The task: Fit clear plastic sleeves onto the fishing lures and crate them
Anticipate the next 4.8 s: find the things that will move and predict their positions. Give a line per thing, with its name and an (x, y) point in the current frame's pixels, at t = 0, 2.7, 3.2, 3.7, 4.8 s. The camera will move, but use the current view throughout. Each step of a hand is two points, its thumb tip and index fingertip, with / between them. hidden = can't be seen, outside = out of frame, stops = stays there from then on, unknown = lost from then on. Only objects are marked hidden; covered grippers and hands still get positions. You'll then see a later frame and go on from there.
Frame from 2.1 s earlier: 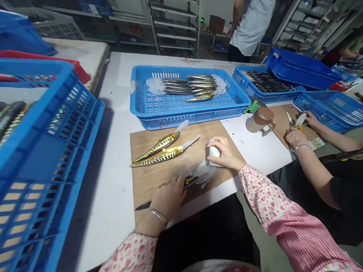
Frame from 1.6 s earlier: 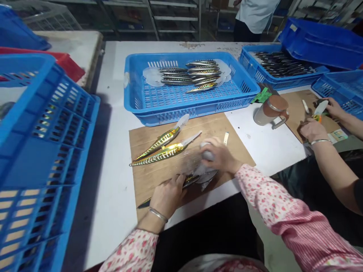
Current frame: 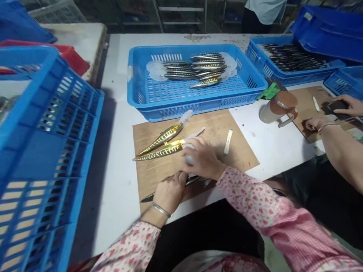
white and green sanding block: (189, 155) hidden (206, 146) (222, 148) (218, 148)

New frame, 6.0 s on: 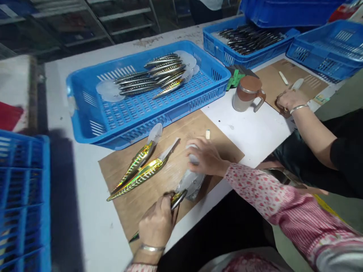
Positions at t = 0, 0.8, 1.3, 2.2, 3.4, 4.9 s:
gold striped fishing lure with clear lip: (168, 207) (168, 207) (178, 207) (191, 203) (185, 211) (190, 229)
white and green sanding block: (193, 156) (176, 169) (205, 149) (190, 159) (192, 183) (192, 178)
left hand: (175, 201)/(169, 198) (176, 202)/(170, 201) (182, 207)/(179, 198) (193, 204)/(187, 193) (189, 206)/(187, 194) (196, 215)/(190, 191)
right hand: (185, 167)/(182, 160) (176, 175)/(174, 169) (201, 143)/(200, 138) (188, 163)/(188, 160) (186, 177)/(183, 172) (185, 173)/(185, 165)

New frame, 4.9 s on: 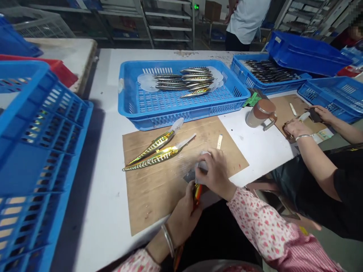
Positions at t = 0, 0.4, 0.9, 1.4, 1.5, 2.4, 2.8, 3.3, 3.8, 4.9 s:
gold striped fishing lure with clear lip: (192, 212) (190, 209) (191, 204) (187, 208) (187, 206) (188, 204) (192, 206) (191, 203) (186, 193) (172, 181)
white and green sanding block: (202, 168) (198, 165) (206, 144) (205, 162) (205, 167) (213, 144) (198, 163) (208, 146) (201, 158) (198, 152)
left hand: (200, 200)/(197, 180) (199, 196)/(195, 179) (201, 195)/(198, 178) (197, 194)/(195, 179) (198, 195)/(195, 179) (198, 196)/(195, 180) (202, 198)/(198, 180) (201, 197)/(196, 179) (187, 192)/(191, 170) (176, 181)/(182, 173)
right hand: (198, 161)/(199, 155) (194, 157)/(194, 152) (204, 148)/(203, 145) (203, 157)/(201, 153) (202, 161)/(200, 157) (210, 143)/(210, 140) (192, 160)/(195, 154) (203, 146)/(205, 144) (194, 158)/(199, 150) (197, 153)/(196, 148)

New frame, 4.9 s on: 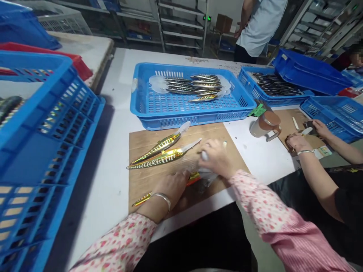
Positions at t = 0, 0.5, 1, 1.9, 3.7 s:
white and green sanding block: (204, 159) (205, 156) (214, 160) (236, 151) (208, 157)
right hand: (203, 160)/(203, 154) (207, 156)/(206, 152) (203, 155)/(203, 151) (231, 144)/(231, 141) (200, 157)/(204, 148)

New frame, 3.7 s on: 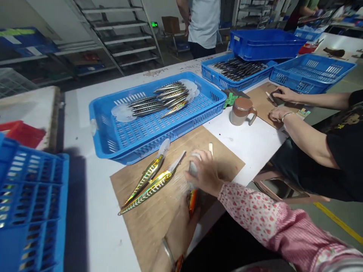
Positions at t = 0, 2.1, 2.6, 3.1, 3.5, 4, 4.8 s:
gold striped fishing lure with clear lip: (155, 186) (155, 186) (155, 186) (155, 186) (163, 180) (171, 204) (178, 204)
white and green sanding block: (194, 168) hidden hidden (219, 151) (225, 149) (226, 148) (223, 150)

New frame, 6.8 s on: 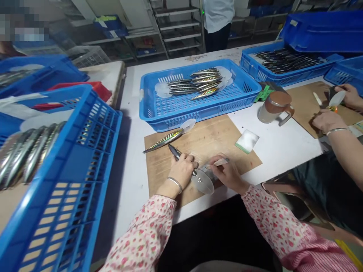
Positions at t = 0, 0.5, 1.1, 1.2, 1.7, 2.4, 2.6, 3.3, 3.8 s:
flat cream sanding stick: (218, 162) (216, 168) (212, 155) (207, 155) (200, 154) (201, 156) (201, 157) (200, 152) (197, 154)
left hand: (194, 167)/(194, 171) (193, 167)/(195, 168) (195, 167)/(194, 171) (195, 166)/(195, 170) (193, 165)/(194, 166) (193, 165)/(195, 167) (193, 165)/(195, 166) stops
right hand: (211, 165)/(210, 167) (204, 168)/(204, 168) (201, 167)/(201, 170) (200, 168)/(201, 171) (199, 169)/(202, 169) (197, 167)/(200, 168) stops

